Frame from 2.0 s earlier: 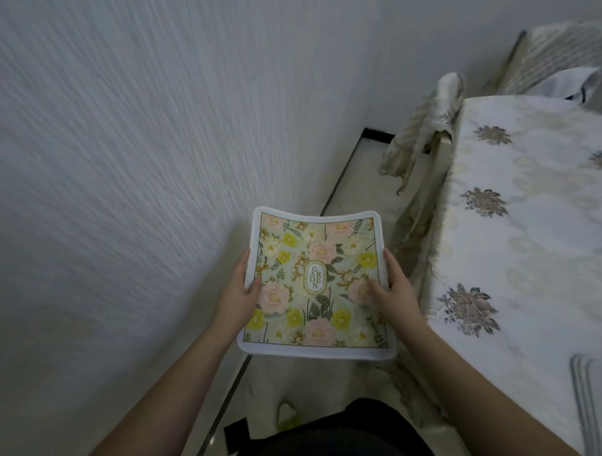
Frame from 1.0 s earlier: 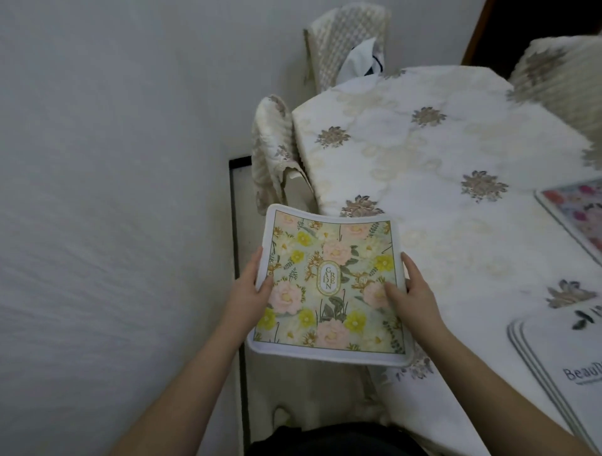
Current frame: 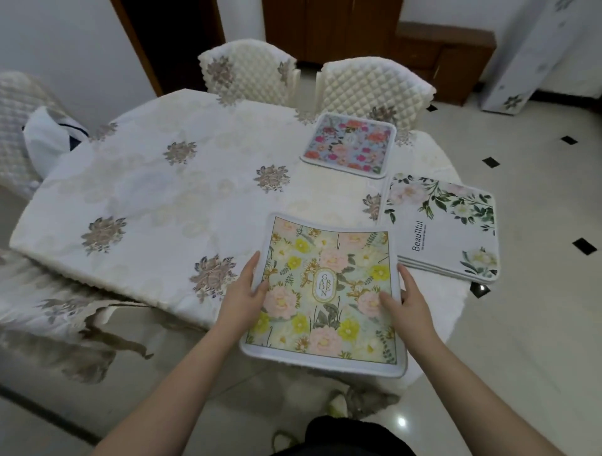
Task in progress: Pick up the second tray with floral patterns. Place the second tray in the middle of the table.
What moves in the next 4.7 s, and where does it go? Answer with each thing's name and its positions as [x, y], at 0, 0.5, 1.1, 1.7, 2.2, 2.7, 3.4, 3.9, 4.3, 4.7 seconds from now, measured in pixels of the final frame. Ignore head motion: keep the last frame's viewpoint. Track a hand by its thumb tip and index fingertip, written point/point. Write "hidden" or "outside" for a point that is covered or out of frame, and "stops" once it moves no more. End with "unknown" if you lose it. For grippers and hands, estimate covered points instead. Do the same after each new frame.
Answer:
yellow-green floral square tray mat: [325, 288] [341, 278] [303, 272] stops
left hand: [266, 279]/[258, 250] [286, 267]/[280, 243] [256, 259]/[254, 237] [249, 255]/[252, 239] [254, 248]/[256, 237] [306, 237]/[312, 223] [307, 244]/[312, 225] [308, 241]/[313, 222] [283, 239]/[285, 217] [266, 238]/[265, 218]
right hand: [382, 291]/[397, 263] [392, 285]/[408, 260] [349, 279]/[367, 265] [354, 292]/[364, 282] [354, 289]/[356, 276] [314, 245]/[322, 229] [314, 242]/[324, 227] [321, 245]/[335, 230] [337, 252]/[357, 237] [334, 260]/[348, 246]

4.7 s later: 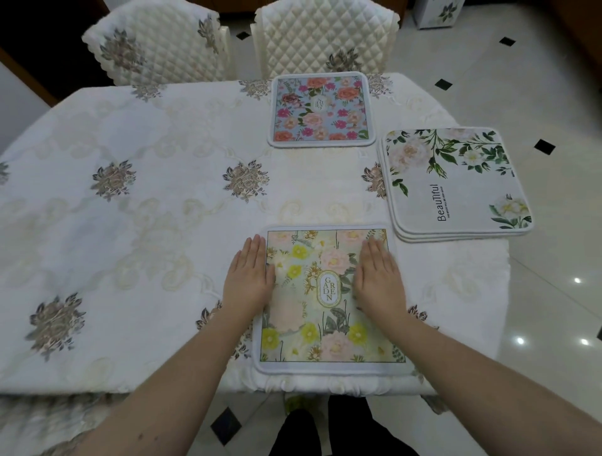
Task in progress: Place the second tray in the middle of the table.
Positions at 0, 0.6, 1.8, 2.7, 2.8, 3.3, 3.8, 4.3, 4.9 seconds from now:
left hand: [271, 262]/[259, 237] [307, 298]/[304, 267] [318, 328]/[310, 297] [266, 325]/[252, 290] [254, 318]/[243, 287] [315, 322]/[312, 276] [468, 357]/[479, 308] outside outside
right hand: [361, 264]/[369, 240] [334, 286]/[340, 259] [330, 327]/[339, 297] [382, 324]/[397, 299] [376, 324]/[394, 299] [371, 332]/[391, 300] [514, 376]/[547, 343] outside outside

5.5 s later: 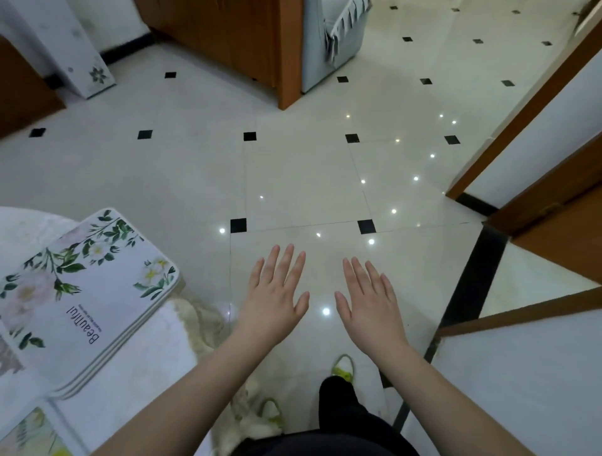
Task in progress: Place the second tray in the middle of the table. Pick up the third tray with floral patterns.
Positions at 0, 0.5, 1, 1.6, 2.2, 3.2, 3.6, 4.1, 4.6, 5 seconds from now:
white floral tray mat printed 'Beautiful': [80, 296] [80, 296] [80, 296] [80, 296] [80, 296] [80, 296] [80, 296] [94, 280] [81, 271] [85, 270]
left hand: [306, 290]/[299, 249] [338, 228]/[326, 196] [283, 192]/[268, 166] [201, 168]/[182, 153] [150, 150]/[130, 157] [120, 284]/[101, 306] [116, 291]/[111, 323] [127, 299]/[113, 331] [103, 305]/[83, 341] [117, 299]/[116, 310]
right hand: [340, 290]/[351, 257] [385, 228]/[391, 203] [312, 182]/[313, 161] [225, 153]/[218, 135] [167, 128]/[152, 116] [69, 253]/[37, 261] [79, 263]/[43, 279] [83, 251]/[47, 265] [54, 246]/[5, 254] [65, 239]/[22, 246]

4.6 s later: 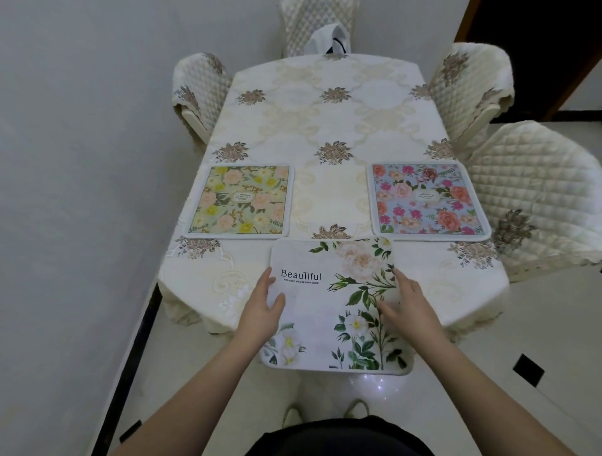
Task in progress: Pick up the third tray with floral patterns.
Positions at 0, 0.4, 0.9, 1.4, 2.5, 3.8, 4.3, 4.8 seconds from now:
white floral tray mat printed 'Beautiful': [333, 301] [333, 304] [331, 295] [328, 254] [191, 327] outside [41, 278] [37, 225]
left hand: [280, 293]/[267, 268] [280, 304]/[283, 299] [270, 291]/[266, 257] [253, 254]/[241, 206] [61, 371]/[20, 327] outside outside outside
right hand: [374, 299]/[395, 268] [375, 311]/[395, 281] [379, 307]/[406, 274] [394, 267]/[423, 223] [273, 293]/[279, 230] [60, 327]/[67, 280] [101, 256]/[109, 219] [90, 214]/[96, 183]

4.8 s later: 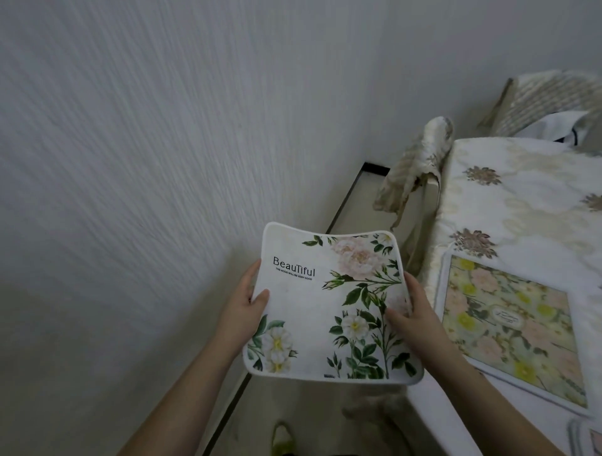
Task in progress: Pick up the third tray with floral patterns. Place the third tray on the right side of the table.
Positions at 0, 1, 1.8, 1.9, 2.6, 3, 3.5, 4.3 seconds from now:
white floral tray mat printed 'Beautiful': [332, 302] [370, 189] [410, 142] [416, 138] [482, 144] [517, 165] [522, 201] [493, 203]
left hand: [268, 289]/[263, 256] [327, 170]/[328, 146] [371, 126]/[377, 106] [377, 121]/[383, 103] [452, 121]/[464, 107] [492, 138]/[508, 127] [519, 172]/[537, 169] [498, 177]/[506, 180]
right hand: [386, 307]/[399, 271] [410, 202]/[429, 180] [446, 153]/[469, 137] [450, 150]/[474, 136] [512, 163]/[547, 152] [541, 186]/[581, 184] [527, 222]/[557, 239] [494, 224]/[505, 232]

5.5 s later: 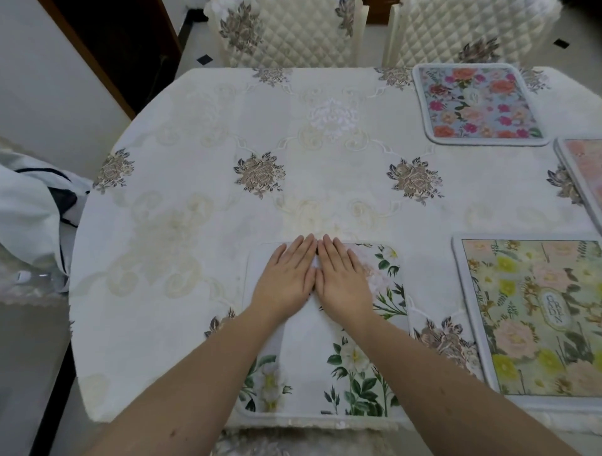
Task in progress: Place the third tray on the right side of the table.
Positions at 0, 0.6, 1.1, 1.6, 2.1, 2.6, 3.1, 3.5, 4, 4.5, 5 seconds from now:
left hand: [310, 266]/[311, 239] [311, 266]/[309, 238] [291, 279]/[281, 245] [254, 290]/[247, 261] [315, 332]/[315, 297] [313, 353]/[310, 311] [302, 364]/[292, 312] [265, 370]/[259, 322] [309, 394]/[298, 334] [261, 382]/[264, 327] [381, 379]/[371, 321]
right hand: [320, 266]/[324, 240] [322, 267]/[331, 239] [363, 271]/[371, 246] [391, 301]/[404, 272] [323, 325]/[327, 293] [338, 337]/[346, 301] [363, 355]/[379, 312] [387, 356]/[407, 316] [324, 403]/[335, 330] [367, 395]/[372, 344] [447, 402]/[455, 355]

